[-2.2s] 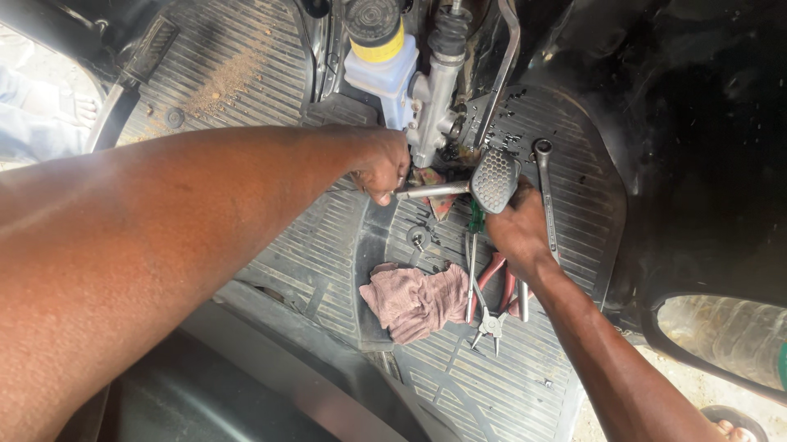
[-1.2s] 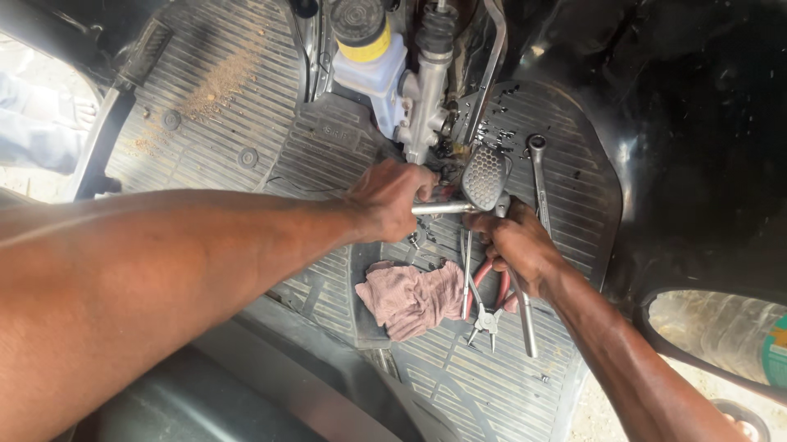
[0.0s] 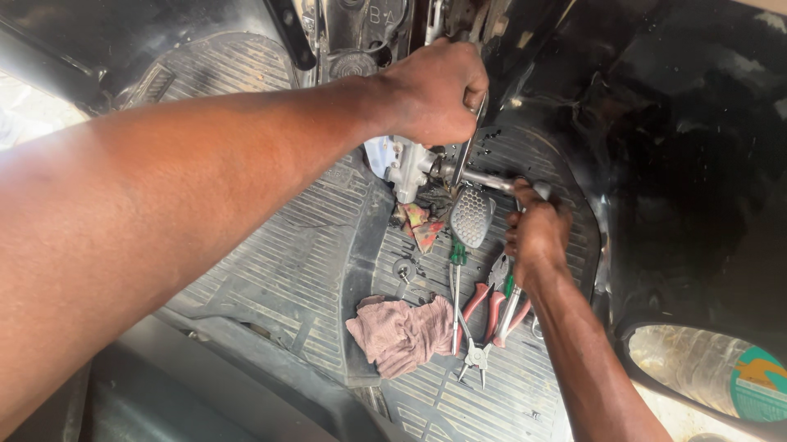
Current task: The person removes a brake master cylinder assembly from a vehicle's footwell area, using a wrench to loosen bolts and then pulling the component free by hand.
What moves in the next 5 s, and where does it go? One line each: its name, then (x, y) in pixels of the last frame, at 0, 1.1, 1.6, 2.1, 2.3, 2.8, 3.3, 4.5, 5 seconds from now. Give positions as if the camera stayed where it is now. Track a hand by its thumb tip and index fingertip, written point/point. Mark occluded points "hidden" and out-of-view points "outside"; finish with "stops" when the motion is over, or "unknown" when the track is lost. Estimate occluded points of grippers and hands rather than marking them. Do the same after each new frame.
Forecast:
chrome ratchet wrench: (519, 273) (511, 255) (507, 262) (523, 265) (521, 259) (525, 264) (536, 255) (524, 252) (514, 254)
chrome socket extension bar: (483, 179) (480, 176) (496, 180) (512, 185) (514, 191) hidden hidden hidden hidden
left hand: (448, 116)/(447, 121) (476, 134)/(467, 108) (499, 218)/(477, 195) (504, 217)/(468, 204) (498, 221)/(471, 212) (516, 224)/(503, 204) (530, 198)/(510, 212) (555, 207)/(534, 194) (551, 209)/(535, 193)
right hand: (521, 186)/(516, 192) (516, 178)/(505, 190) (518, 181)/(523, 182) (524, 177)/(514, 185) (530, 183)/(511, 198) (514, 198)/(504, 209) (575, 165)/(521, 202) (475, 275)/(497, 291) (476, 262)/(498, 284)

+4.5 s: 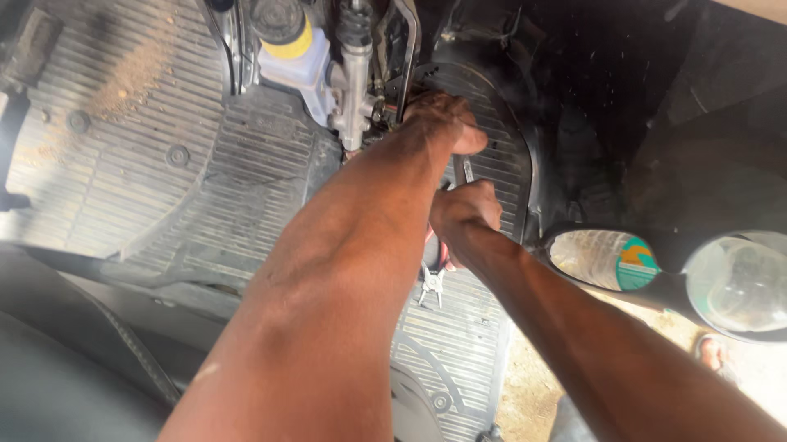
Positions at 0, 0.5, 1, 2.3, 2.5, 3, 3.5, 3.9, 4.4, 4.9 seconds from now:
chrome ratchet wrench: (461, 178) (452, 182) (457, 186) (449, 188) (451, 188) (454, 192) (482, 171) (485, 161) (480, 150) (445, 183)
left hand: (486, 134)/(469, 124) (483, 136)/(469, 123) (483, 139)/(472, 123) (450, 133)/(450, 117) (451, 123)/(452, 107) (452, 118)/(454, 100) (450, 118)/(452, 101) (447, 117)/(450, 98) stops
right hand: (419, 204)/(440, 217) (420, 193)/(441, 211) (423, 198)/(445, 213) (442, 143)/(474, 120) (447, 145)/(479, 114) (459, 153)/(499, 135) (476, 119)/(465, 130) (470, 122)/(463, 137) (469, 129)/(455, 133) (436, 146)/(443, 131)

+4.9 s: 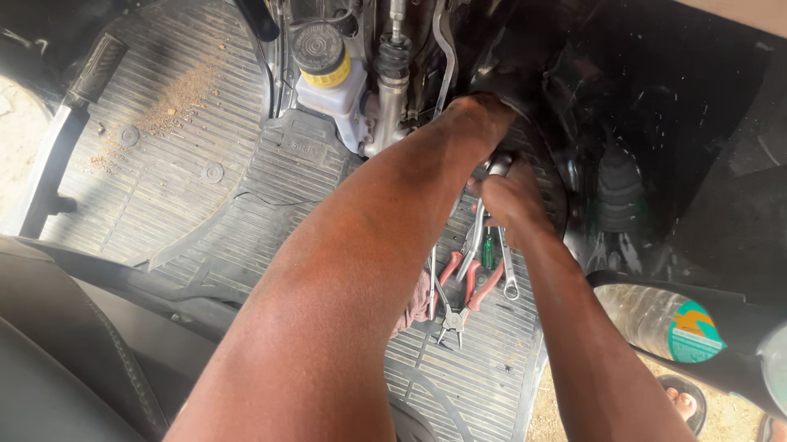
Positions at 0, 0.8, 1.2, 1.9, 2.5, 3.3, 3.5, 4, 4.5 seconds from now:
chrome ratchet wrench: (481, 221) (492, 257) stops
left hand: (486, 149)/(495, 129) (477, 152)/(489, 130) (479, 150)/(491, 127) (478, 152)/(492, 128) (478, 163)/(502, 127) (472, 174)/(496, 122) (476, 172)/(495, 127) (476, 162)/(489, 136) (476, 161)/(495, 129)
right hand: (473, 182)/(481, 166) (490, 158)/(482, 161) (482, 157)/(484, 156) (498, 145)/(488, 147) (490, 150)/(483, 156) (481, 161)/(478, 160) (485, 163)/(481, 158) (487, 160)/(482, 158) (494, 151)/(483, 160)

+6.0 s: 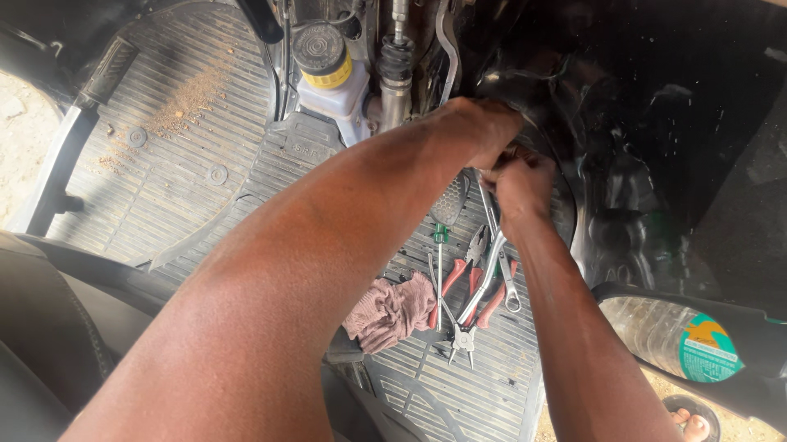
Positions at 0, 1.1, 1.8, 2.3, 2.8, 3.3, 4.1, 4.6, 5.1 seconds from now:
chrome socket extension bar: hidden hidden hidden hidden hidden (488, 172) (483, 183) (489, 167) (504, 156)
right hand: (487, 164)/(483, 156) (503, 164)/(486, 162) (490, 172)/(481, 171) (486, 160)/(477, 156) (493, 164)/(484, 155) (495, 165)/(483, 158) (480, 165)/(475, 165) (499, 174)/(488, 164) (530, 164)/(519, 150)

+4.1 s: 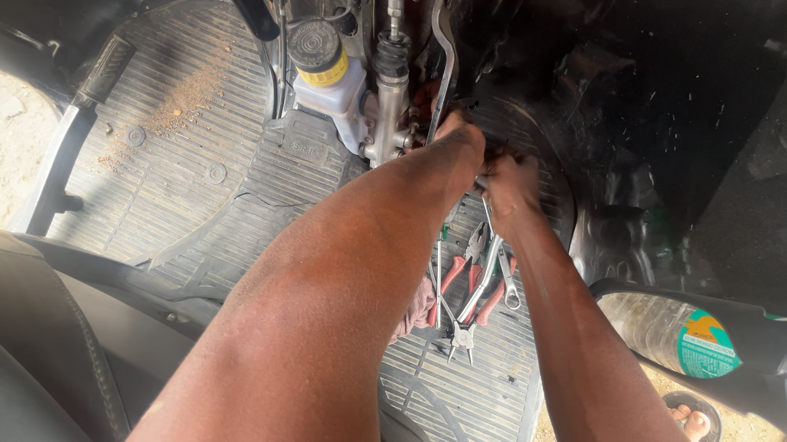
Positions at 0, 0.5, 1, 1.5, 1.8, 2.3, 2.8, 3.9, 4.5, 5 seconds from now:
chrome ratchet wrench: (489, 266) (489, 266) (489, 266) (489, 266) (489, 266) (489, 266) (489, 266) (495, 262) (519, 209) (513, 198)
chrome socket extension bar: (482, 179) (488, 163) (503, 152) (508, 138) (507, 116) (501, 117) (495, 119) (494, 113) (514, 121) (515, 123)
right hand: (479, 161)/(474, 161) (499, 170)/(487, 160) (529, 159)/(518, 145) (526, 154)/(521, 132) (528, 98)/(521, 99) (521, 68)/(495, 95) (525, 88)/(488, 123) (492, 228)/(534, 206) (503, 160)/(528, 144) (511, 151)/(507, 155)

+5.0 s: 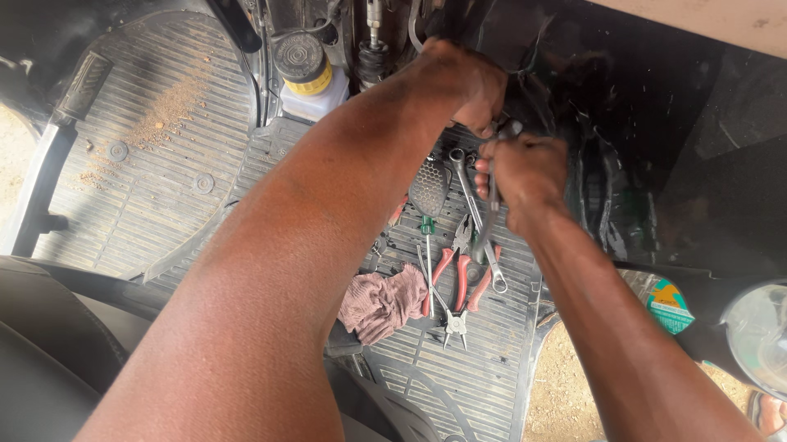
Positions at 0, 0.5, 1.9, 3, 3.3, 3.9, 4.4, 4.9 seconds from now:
chrome ratchet wrench: (494, 190) (495, 175) (498, 194) (503, 190) (497, 205) (495, 213) (501, 215) (502, 197)
chrome socket extension bar: (492, 122) hidden (470, 120) (464, 125) (471, 125) (479, 132) (477, 141) (479, 140)
left hand: (489, 135)/(475, 126) (488, 134)/(476, 117) (488, 137)/(476, 124) (488, 141)/(461, 132) (485, 138)/(473, 143) (482, 143)/(470, 140) (481, 148)/(475, 146) (534, 123)/(504, 150)
right hand: (490, 147)/(486, 151) (494, 137)/(496, 143) (498, 170)/(499, 134) (491, 150)/(492, 155) (489, 162)/(490, 166) (485, 180)/(482, 151) (490, 166)/(490, 155) (497, 157)/(493, 150)

